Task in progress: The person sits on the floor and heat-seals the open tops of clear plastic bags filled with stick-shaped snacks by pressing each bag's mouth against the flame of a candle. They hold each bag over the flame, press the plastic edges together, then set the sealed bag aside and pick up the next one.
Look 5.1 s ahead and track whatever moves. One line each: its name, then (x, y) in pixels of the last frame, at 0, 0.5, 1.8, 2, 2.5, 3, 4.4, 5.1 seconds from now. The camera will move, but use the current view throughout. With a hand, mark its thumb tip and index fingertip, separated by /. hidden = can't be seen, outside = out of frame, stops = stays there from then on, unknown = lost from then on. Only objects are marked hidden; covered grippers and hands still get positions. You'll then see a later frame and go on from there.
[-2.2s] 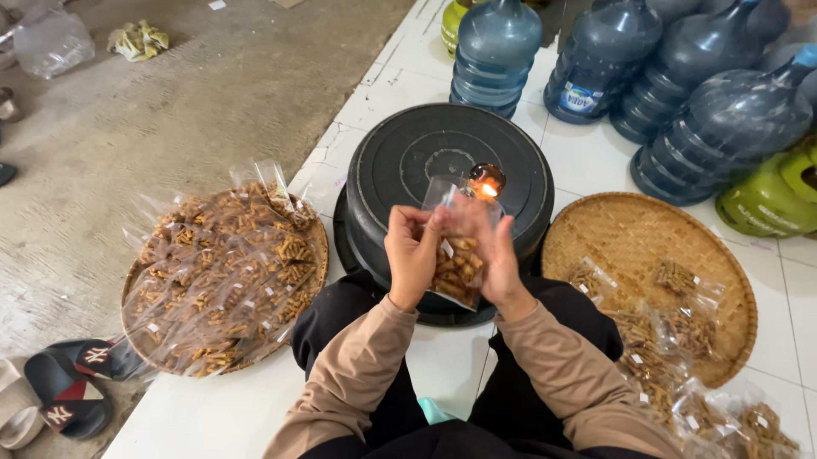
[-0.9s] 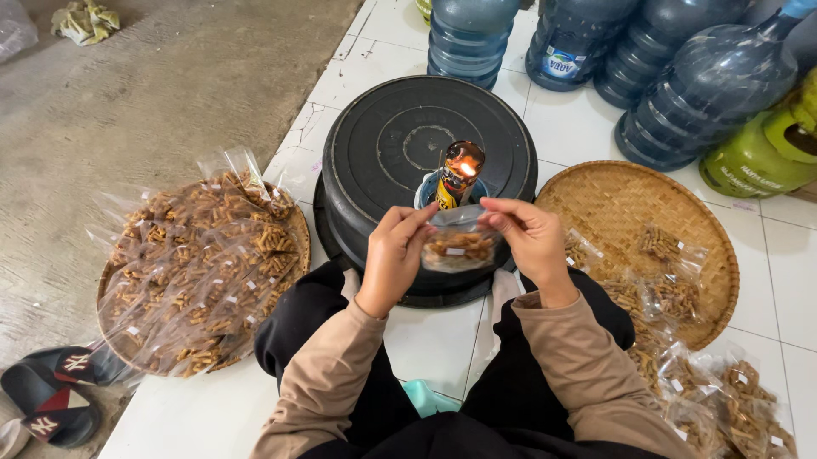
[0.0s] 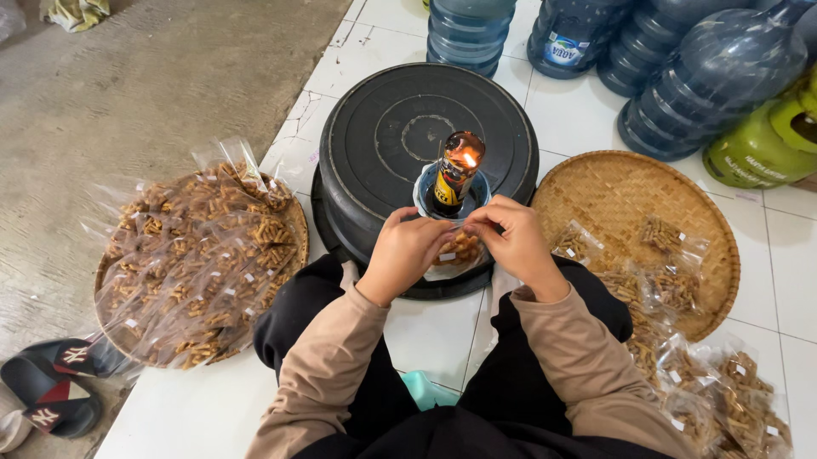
clear plastic bag of stick snacks: (456, 250) (463, 236) (473, 230) (477, 243) (483, 234) (481, 249) (467, 228) (468, 223)
left hand: (451, 237)/(452, 226) (461, 225)/(464, 223) (464, 221)/(464, 219) (468, 221)/(471, 218) (464, 221)/(462, 220) (447, 236)/(433, 229) (449, 193)/(457, 201) (453, 193)/(460, 200)
right hand: (466, 226)/(467, 221) (471, 217)/(467, 210) (520, 188)/(520, 176) (475, 222)/(474, 213) (496, 212)/(497, 212) (497, 227)/(498, 227) (476, 185)/(469, 185) (477, 180)/(472, 184)

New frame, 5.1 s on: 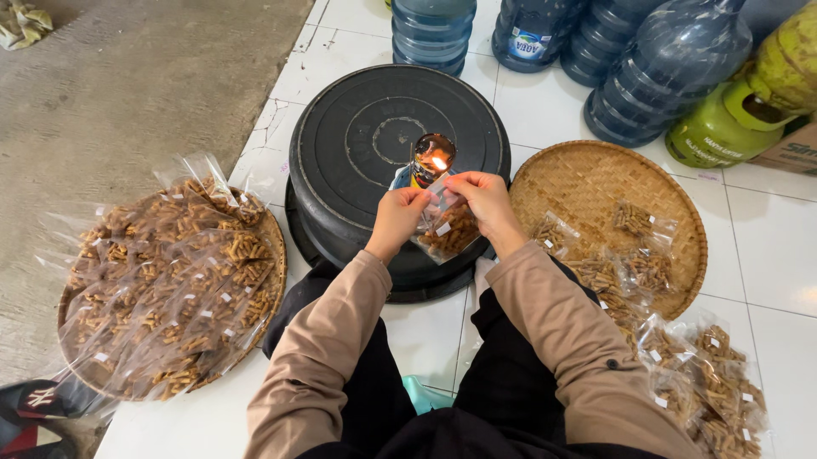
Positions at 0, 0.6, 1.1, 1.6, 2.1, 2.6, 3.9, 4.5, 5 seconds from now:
clear plastic bag of stick snacks: (446, 223) (446, 221) (445, 218) (444, 215) (444, 213) (448, 210) (453, 205) (455, 201) (458, 200)
left hand: (428, 194)/(436, 201) (427, 191)/(435, 199) (427, 189)/(435, 197) (427, 182)/(433, 191) stops
right hand: (451, 180)/(447, 183) (449, 176)/(446, 178) (450, 174)/(447, 177) (453, 170)/(450, 176) (455, 168)/(451, 173) (459, 166)/(455, 169) (465, 160)/(463, 165) (468, 157)/(467, 162) (470, 156)/(469, 160)

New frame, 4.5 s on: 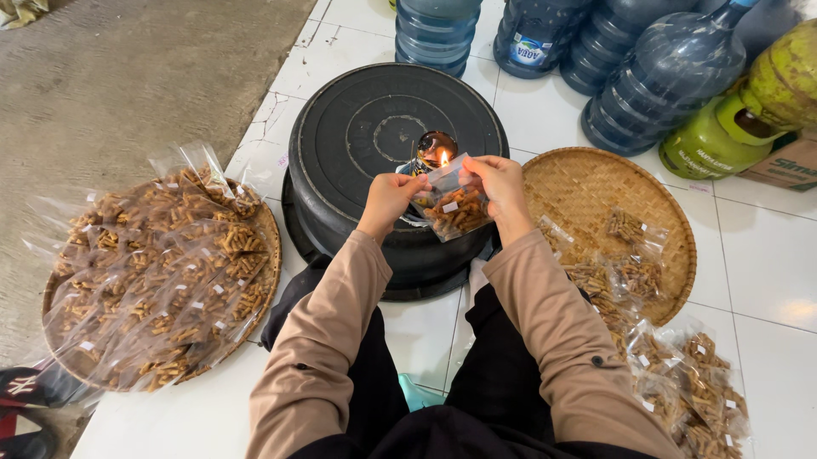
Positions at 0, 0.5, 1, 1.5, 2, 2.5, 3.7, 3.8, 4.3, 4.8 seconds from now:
clear plastic bag of stick snacks: (453, 201) (456, 200) (460, 198) (463, 196) (465, 195) (468, 194) (475, 192) (477, 193) (481, 191) (484, 191)
left hand: (425, 176)/(428, 187) (424, 176)/(426, 187) (423, 177)/(425, 187) (424, 180)/(426, 185) (425, 181)/(428, 182) (425, 179)/(428, 181) (432, 176)/(436, 177) (433, 176)/(436, 176) (440, 173)/(442, 173) (443, 170)/(445, 172)
right hand: (468, 158)/(466, 163) (470, 157)/(468, 161) (476, 155)/(474, 158) (481, 153)/(480, 158) (484, 152)/(483, 157) (486, 150)/(485, 154) (497, 148)/(496, 153) (498, 148)/(496, 153) (504, 147)/(503, 151) (509, 147)/(508, 151)

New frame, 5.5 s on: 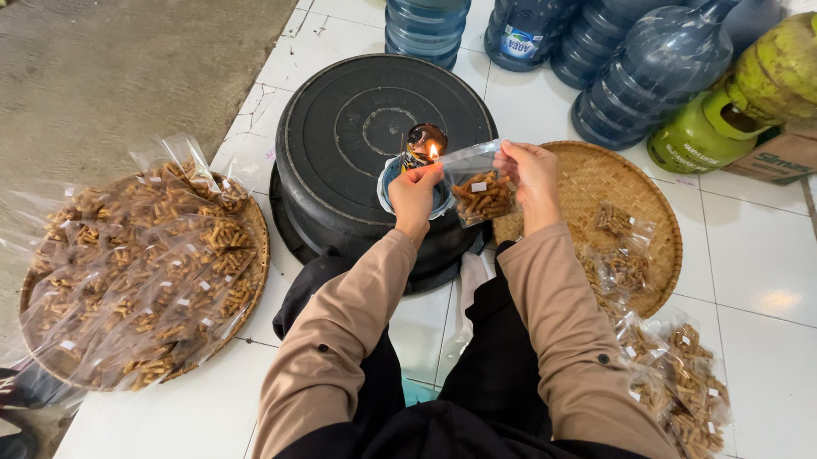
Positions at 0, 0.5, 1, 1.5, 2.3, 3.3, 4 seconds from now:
clear plastic bag of stick snacks: (480, 185) (481, 185) (474, 184) (459, 184) (441, 192) (432, 210) (443, 197)
left hand: (439, 164)/(440, 166) (441, 165)/(443, 168) (430, 167)/(433, 169) (415, 172)/(417, 172) (396, 184)/(399, 186) (389, 211)/(392, 213) (398, 194)/(402, 195)
right hand: (505, 140)/(504, 144) (507, 140)/(506, 144) (498, 139)/(497, 144) (481, 139)/(480, 145) (456, 147)/(456, 151) (443, 163)/(441, 167) (456, 148)/(455, 152)

